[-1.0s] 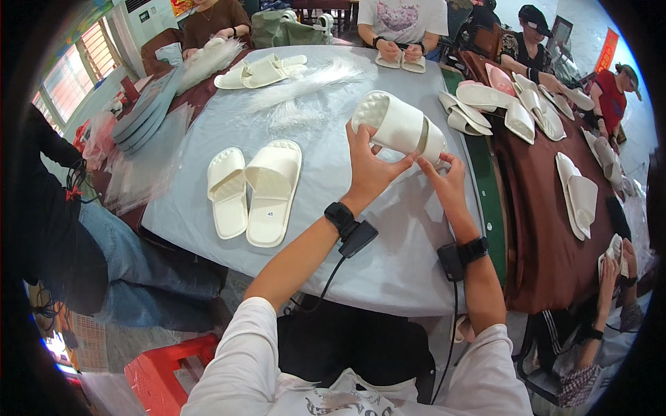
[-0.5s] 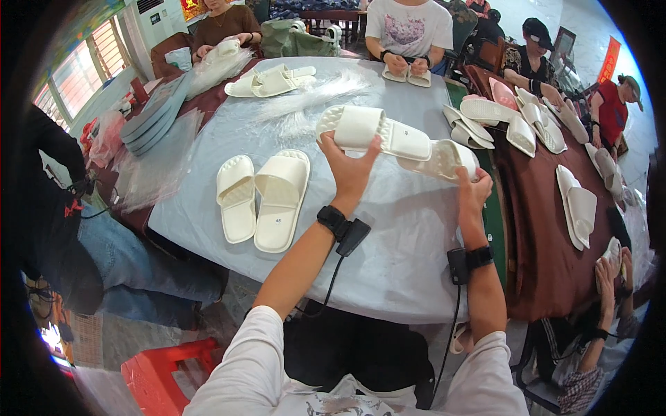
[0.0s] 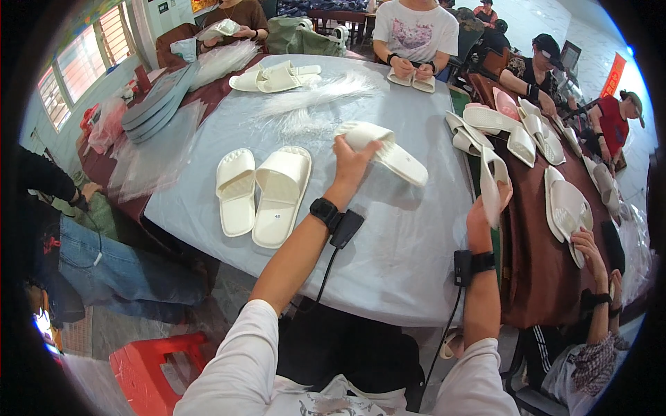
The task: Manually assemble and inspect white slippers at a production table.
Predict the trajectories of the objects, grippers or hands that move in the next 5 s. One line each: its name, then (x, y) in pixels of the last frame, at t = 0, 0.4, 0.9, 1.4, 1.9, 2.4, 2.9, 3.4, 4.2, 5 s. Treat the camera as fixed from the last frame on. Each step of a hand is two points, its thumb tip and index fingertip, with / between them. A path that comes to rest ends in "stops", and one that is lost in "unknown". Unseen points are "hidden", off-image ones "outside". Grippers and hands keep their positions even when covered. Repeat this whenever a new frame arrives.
white slipper: (383, 152) (437, 199) (427, 200) (427, 200) (435, 205) stops
white slipper: (491, 185) (479, 191) (394, 223) (395, 224) (394, 194) (389, 203) stops
thin clear plastic tie: hidden hidden hidden hidden hidden (378, 134) (411, 189) hidden hidden hidden
left hand: (377, 140)/(351, 134) (427, 197)/(410, 172) (348, 146)/(344, 130) (339, 141)/(334, 128) (340, 128)/(339, 127) (372, 137)/(376, 129) (406, 195)/(410, 188) (347, 137)/(347, 120) (388, 153)/(392, 124) (401, 262)/(413, 241)
right hand: (489, 181)/(498, 174) (468, 188)/(468, 174) (416, 202)/(408, 187) (416, 201)/(422, 182) (419, 181)/(422, 178) (411, 185)/(412, 176) (402, 193)/(402, 168) (407, 186)/(400, 178) (481, 174)/(465, 164) (502, 233)/(482, 232)

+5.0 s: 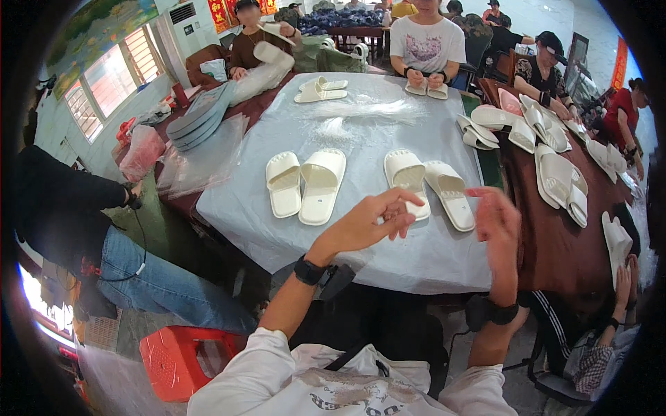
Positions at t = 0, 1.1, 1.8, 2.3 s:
thin clear plastic tie: hidden (419, 185) (413, 177) (413, 172)
left hand: (416, 220)/(425, 207) (403, 152)/(406, 150) (401, 158)/(406, 156) (405, 157)/(401, 157)
right hand: (493, 194)/(479, 197) (432, 217)/(436, 228) (424, 196)/(430, 204) (421, 191)/(424, 193)

